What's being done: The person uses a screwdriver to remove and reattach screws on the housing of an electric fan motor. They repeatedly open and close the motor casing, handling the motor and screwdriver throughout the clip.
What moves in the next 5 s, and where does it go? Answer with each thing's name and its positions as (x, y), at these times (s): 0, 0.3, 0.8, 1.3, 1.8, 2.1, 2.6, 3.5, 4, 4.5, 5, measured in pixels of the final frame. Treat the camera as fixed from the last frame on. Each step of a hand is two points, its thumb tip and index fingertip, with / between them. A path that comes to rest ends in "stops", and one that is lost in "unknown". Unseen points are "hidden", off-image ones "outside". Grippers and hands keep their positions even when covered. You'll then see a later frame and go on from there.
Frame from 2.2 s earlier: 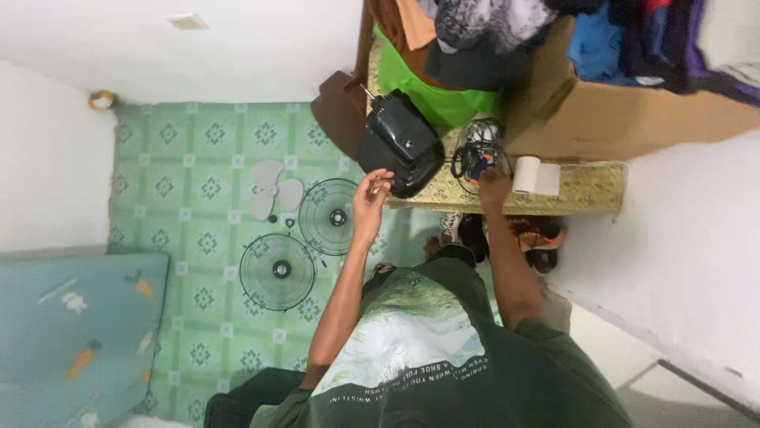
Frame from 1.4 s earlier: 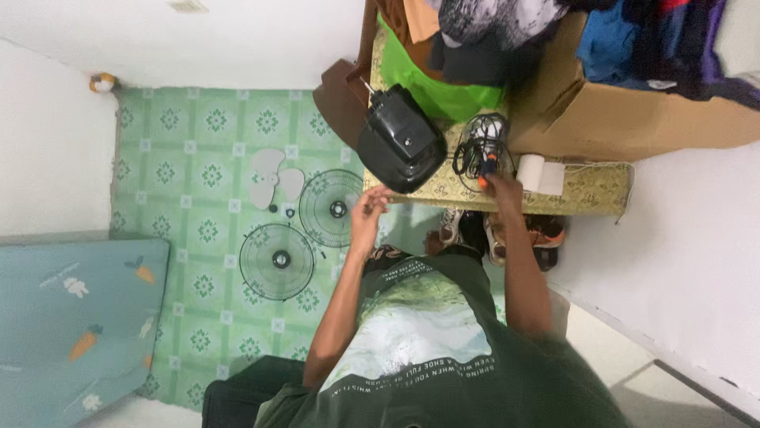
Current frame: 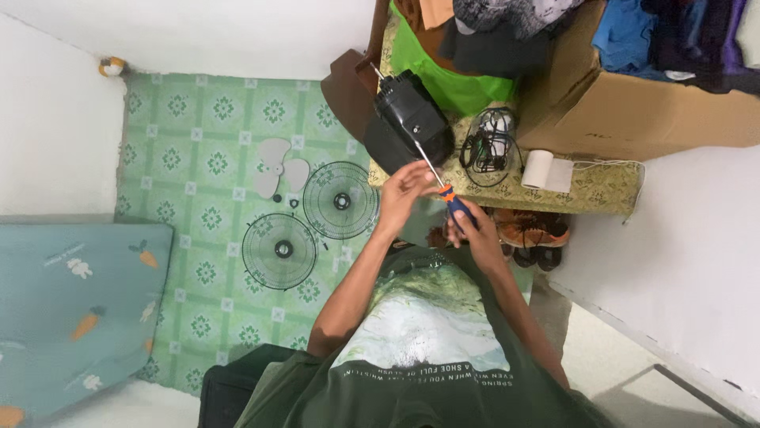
blue and orange screwdriver: (445, 190) (463, 195) (454, 193) (454, 192) (456, 192) (459, 191) (455, 191) (455, 190) (455, 190) (453, 191) (458, 187)
left hand: (428, 177)/(429, 163) (386, 130)/(367, 123) (402, 112)/(371, 108) stops
right hand: (458, 214)/(452, 202) (474, 213)/(466, 205) (467, 211)/(460, 202) (473, 207)/(460, 207) (469, 208)/(462, 203) (459, 211)/(471, 192) (457, 210)/(464, 188) (461, 201)/(459, 190) (460, 198)/(461, 182) (457, 199)/(460, 185) (458, 200)/(466, 182)

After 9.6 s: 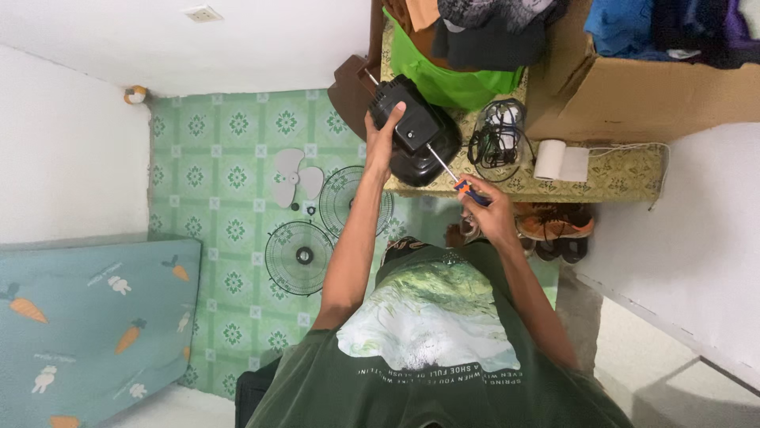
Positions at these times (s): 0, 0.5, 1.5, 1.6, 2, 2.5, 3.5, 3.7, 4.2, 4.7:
blue and orange screwdriver: (460, 184) (464, 187) (466, 203) (460, 202) (451, 203) (446, 210) (360, 236) (347, 254) (381, 301) (373, 301)
small metal screw: hidden hidden (430, 157) (422, 157) (410, 161) (404, 172) hidden hidden hidden (331, 310)
left hand: (398, 109)/(373, 107) (399, 108)/(375, 105) (385, 157)/(390, 151) (395, 165)/(399, 154) (395, 163)/(405, 156) (393, 170)/(398, 167) (303, 273)/(307, 270) (303, 283)/(306, 281) (331, 305)/(334, 304) (330, 310)/(332, 312)
right hand: (461, 199)/(464, 177) (460, 200)/(464, 179) (471, 216)/(468, 194) (466, 216)/(462, 194) (459, 217)/(453, 194) (454, 222)/(449, 201) (363, 240)/(361, 238) (350, 256)/(347, 256) (381, 301)/(380, 300) (374, 301)/(374, 301)

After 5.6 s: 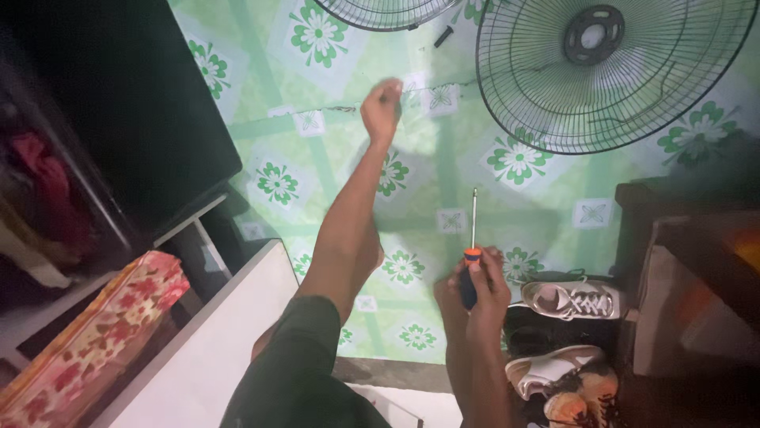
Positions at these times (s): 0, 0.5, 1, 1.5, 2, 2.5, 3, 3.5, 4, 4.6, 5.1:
blue and orange screwdriver: (473, 253) (508, 358) outside outside outside outside outside outside outside stops
left hand: (399, 88)/(395, 83) (411, 322)/(381, 307) outside outside unknown
right hand: (474, 265)/(470, 250) (517, 375)/(512, 360) outside outside outside outside outside outside unknown

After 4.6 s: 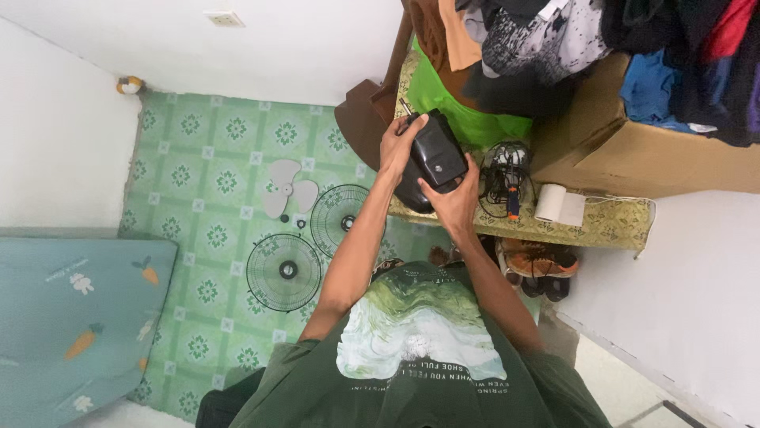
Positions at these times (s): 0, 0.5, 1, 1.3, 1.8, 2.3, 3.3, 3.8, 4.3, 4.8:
black plastic motor cover: (438, 155) (454, 177) (504, 206) (521, 218) (425, 196) (351, 199) (349, 202) (344, 191) (347, 194) (347, 207)
left hand: (424, 120)/(411, 120) (422, 122)/(414, 121) (398, 120)/(404, 120) (385, 143)/(390, 138) (351, 196)/(362, 185) (323, 215)/(327, 191) (349, 245)/(310, 197) (333, 240)/(309, 198) (361, 228)/(310, 192) (340, 220)/(322, 195)
right hand: (420, 183)/(470, 153) (436, 206)/(484, 172) (504, 234)/(538, 199) (561, 229)/(524, 198) (467, 176)/(432, 167) (375, 168)/(362, 150) (370, 204)/(364, 170) (359, 219)/(374, 163) (369, 224)/(375, 212) (381, 237)/(379, 214)

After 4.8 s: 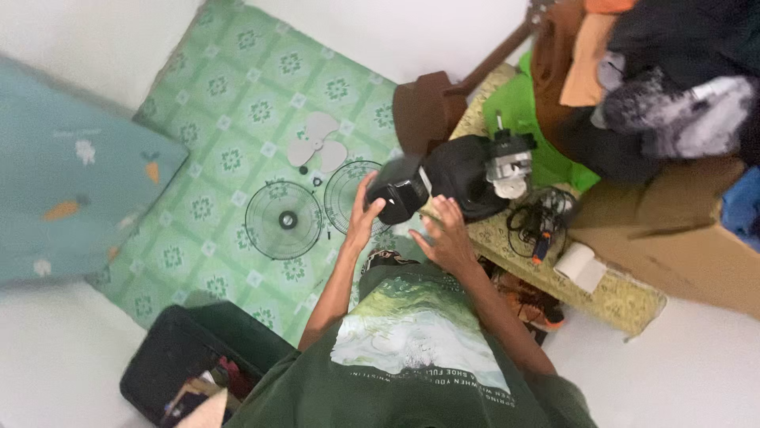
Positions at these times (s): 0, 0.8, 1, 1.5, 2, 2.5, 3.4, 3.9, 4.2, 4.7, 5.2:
black plastic motor cover: (398, 193) (463, 238) (469, 250) (508, 275) (525, 278) (528, 260) (555, 215) (545, 173) (530, 164) (516, 164) (513, 169)
fan motor on black base: (508, 164) (508, 164) (508, 164) (503, 177) (500, 171) (499, 164) (498, 157) (498, 157) (490, 150) (483, 152) (480, 153)
left hand: (386, 201)/(375, 170) (463, 244)/(457, 208) (459, 235)/(457, 212) (479, 167)/(499, 129) (486, 170)/(493, 143) (489, 170)/(477, 143) (444, 169)/(452, 156) (460, 157)/(459, 140) (470, 153)/(468, 136) stops
right hand: (412, 233)/(425, 213) (448, 263)/(489, 232) (453, 270)/(504, 245) (488, 286)/(542, 280) (503, 284)/(564, 292) (505, 268)/(568, 275) (525, 237)/(591, 208) (525, 201)/(581, 159) (513, 192)/(566, 146) (499, 193)/(552, 148) (495, 195)/(547, 152)

